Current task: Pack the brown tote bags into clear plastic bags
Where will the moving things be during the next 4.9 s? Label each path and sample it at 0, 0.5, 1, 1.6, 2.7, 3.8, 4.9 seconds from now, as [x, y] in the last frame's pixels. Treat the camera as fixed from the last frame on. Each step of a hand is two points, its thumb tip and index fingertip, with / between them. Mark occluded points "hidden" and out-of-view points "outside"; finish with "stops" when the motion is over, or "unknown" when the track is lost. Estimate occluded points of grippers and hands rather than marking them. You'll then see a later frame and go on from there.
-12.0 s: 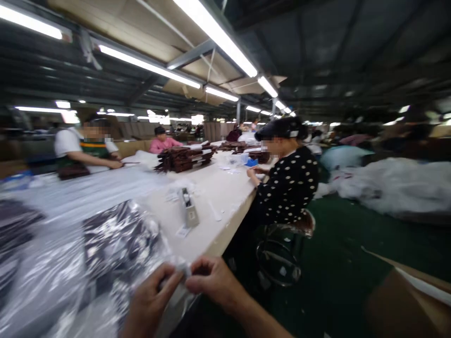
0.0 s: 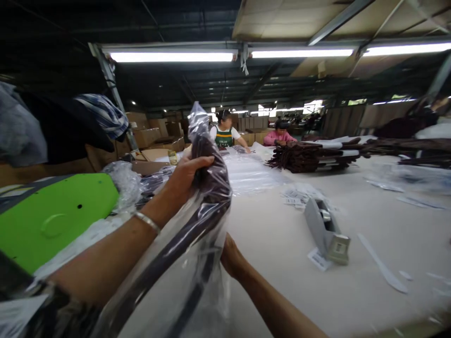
brown tote bag in clear plastic bag: [201, 216] [232, 237] [243, 254] [239, 267] stops
left hand: [216, 162]/[212, 159] [282, 227]/[275, 224] [221, 250]/[222, 243] outside outside outside [193, 336]/[192, 301]

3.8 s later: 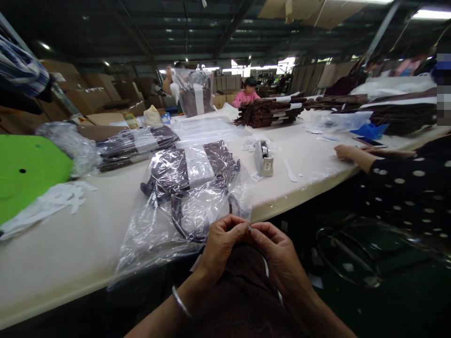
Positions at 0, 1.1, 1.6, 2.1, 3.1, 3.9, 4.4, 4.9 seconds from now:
brown tote bag in clear plastic bag: [197, 188] [197, 188] [202, 190] [196, 190] [202, 187] [196, 188] [194, 179] [190, 182]
white barcode sticker: [196, 263] [122, 278] [114, 297] [82, 297] [80, 302] outside [62, 330] outside
left hand: [250, 224]/[249, 228] [166, 229]/[164, 214] [162, 241]/[158, 223] [138, 227]/[135, 213] [126, 240]/[121, 232] [127, 266]/[131, 279] [124, 249]/[125, 260] [123, 258]/[121, 269]
right hand: [252, 234]/[250, 230] [241, 213]/[245, 181] unknown

